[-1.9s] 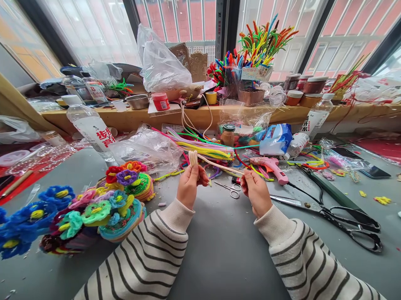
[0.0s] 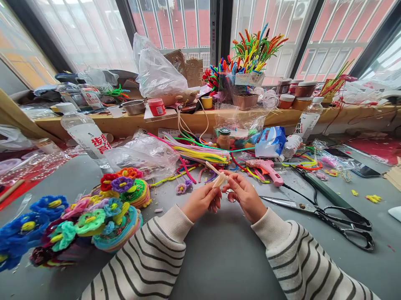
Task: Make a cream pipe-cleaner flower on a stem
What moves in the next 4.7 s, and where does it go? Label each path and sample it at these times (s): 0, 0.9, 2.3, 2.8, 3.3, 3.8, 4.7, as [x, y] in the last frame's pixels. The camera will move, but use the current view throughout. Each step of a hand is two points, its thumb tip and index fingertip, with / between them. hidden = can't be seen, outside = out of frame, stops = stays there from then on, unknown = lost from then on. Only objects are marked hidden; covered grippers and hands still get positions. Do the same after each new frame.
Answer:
cream pipe-cleaner flower: [219, 180] [213, 184] [208, 182] [211, 181] [214, 184] stops
left hand: [222, 188]/[221, 197] [222, 185]/[224, 180] [204, 178]/[207, 184] [215, 186]/[218, 192] [221, 190]/[221, 204] [216, 182]/[218, 198] [214, 184]/[217, 194]
right hand: [230, 180]/[228, 183] [220, 187]/[218, 188] [220, 190]/[223, 196] [220, 192]/[220, 193] [225, 193]/[217, 182] [222, 193]/[216, 184] [222, 193]/[219, 192]

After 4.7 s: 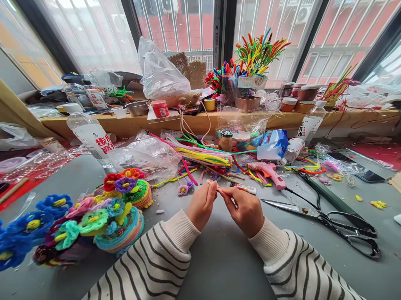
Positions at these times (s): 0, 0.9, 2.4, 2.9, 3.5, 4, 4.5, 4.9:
cream pipe-cleaner flower: [216, 187] [214, 190] [222, 192] [225, 194] [225, 194] stops
left hand: [216, 186]/[219, 196] [223, 193]/[223, 205] [221, 192]/[222, 200] [222, 192]/[224, 202] [222, 191]/[223, 205] [221, 190]/[220, 205] [222, 192]/[222, 199] [221, 195]/[223, 194]
right hand: [224, 196]/[221, 194] [227, 202]/[215, 190] [227, 195]/[224, 186] [230, 195]/[229, 200] [231, 198]/[227, 197] stops

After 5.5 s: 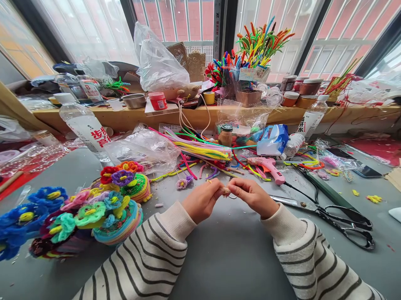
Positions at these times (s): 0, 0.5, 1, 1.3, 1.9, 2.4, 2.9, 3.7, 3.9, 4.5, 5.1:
cream pipe-cleaner flower: [226, 191] [224, 194] [219, 199] [218, 199] [215, 181] [210, 179] [207, 178] [209, 182] [206, 180] [210, 182] [208, 178]
left hand: [223, 192]/[225, 198] [221, 193]/[222, 201] [220, 196]/[218, 206] [220, 196]/[215, 210] [222, 195]/[223, 176] [224, 190]/[222, 191] [221, 184]/[218, 190] [223, 190]/[219, 194] [222, 185]/[218, 191] [223, 197]/[223, 196] [222, 187]/[221, 190]
right hand: [229, 188]/[227, 197] [226, 196]/[225, 201] [222, 202]/[223, 203] [221, 202]/[222, 204] [228, 190]/[228, 198] [223, 197]/[224, 202] [223, 194]/[222, 196] [224, 196]/[226, 199] [225, 193]/[225, 200] [221, 203]/[223, 207] [218, 196]/[223, 202]

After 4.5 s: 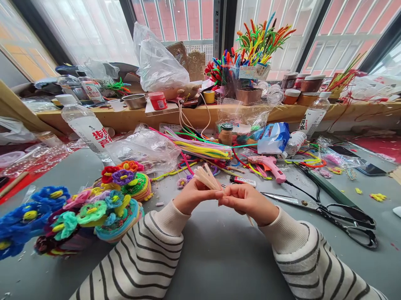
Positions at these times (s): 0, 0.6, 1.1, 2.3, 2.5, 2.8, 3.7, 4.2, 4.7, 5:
cream pipe-cleaner flower: [209, 180] [207, 177] [204, 173] [217, 172] [229, 179] [236, 175] [235, 174] [236, 174] [236, 172] [240, 178]
left hand: [223, 195]/[222, 194] [222, 185]/[221, 188] [214, 175]/[217, 177] [222, 185]/[221, 189] [230, 196]/[227, 200] [231, 195]/[229, 194] [225, 191]/[223, 201] [226, 190]/[225, 201] [227, 187]/[228, 197] [231, 192]/[229, 202]
right hand: [221, 201]/[223, 205] [217, 194]/[223, 200] [223, 185]/[218, 194] [228, 180]/[222, 188] [228, 182]/[225, 187] [231, 179]/[230, 184] [227, 183]/[227, 192] [228, 185]/[227, 193] [230, 182]/[230, 190] [228, 183]/[236, 197]

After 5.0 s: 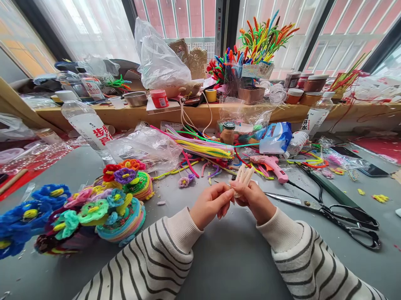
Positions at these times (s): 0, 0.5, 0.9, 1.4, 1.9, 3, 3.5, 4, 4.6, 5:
cream pipe-cleaner flower: [243, 178] [246, 179] [247, 178] [241, 179] [231, 181] [229, 180] [229, 181] [227, 181] [231, 180] [234, 171]
left hand: [234, 192]/[232, 202] [233, 191]/[234, 201] [234, 192]/[233, 203] [232, 188]/[231, 198] [234, 190]/[226, 197] [227, 185]/[227, 187] [225, 184]/[226, 188] [222, 182]/[221, 188] [231, 189]/[234, 200] [228, 191]/[230, 185]
right hand: [231, 182]/[239, 196] [233, 182]/[238, 198] [234, 183]/[238, 199] [237, 175]/[236, 183] [235, 180]/[233, 180] [231, 184]/[228, 186] [231, 183]/[230, 183] [232, 182]/[229, 182] [231, 184]/[227, 184] [242, 173]/[239, 169]

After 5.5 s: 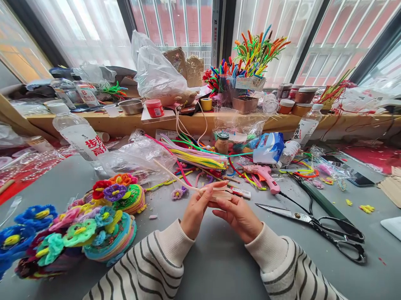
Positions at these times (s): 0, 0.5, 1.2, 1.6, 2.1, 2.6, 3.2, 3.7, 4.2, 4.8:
cream pipe-cleaner flower: [208, 193] [206, 201] [218, 217] [225, 202] [226, 203] [230, 204] [229, 202] [223, 201] [225, 203] [206, 181]
left hand: [212, 188]/[225, 183] [208, 184]/[218, 194] [228, 206]/[231, 223] [229, 207]/[225, 221] [229, 209]/[221, 223] [230, 212]/[222, 225] [229, 209]/[220, 222] [226, 205]/[221, 219] [229, 212]/[231, 217] [211, 192]/[209, 201]
right hand: [220, 199]/[211, 192] [214, 205]/[210, 216] [226, 194]/[223, 199] [235, 187]/[233, 190] [236, 187]/[233, 185] [243, 181]/[239, 183] [255, 176]/[251, 178] [231, 191]/[222, 191] [226, 195]/[222, 195] [252, 206]/[248, 204]

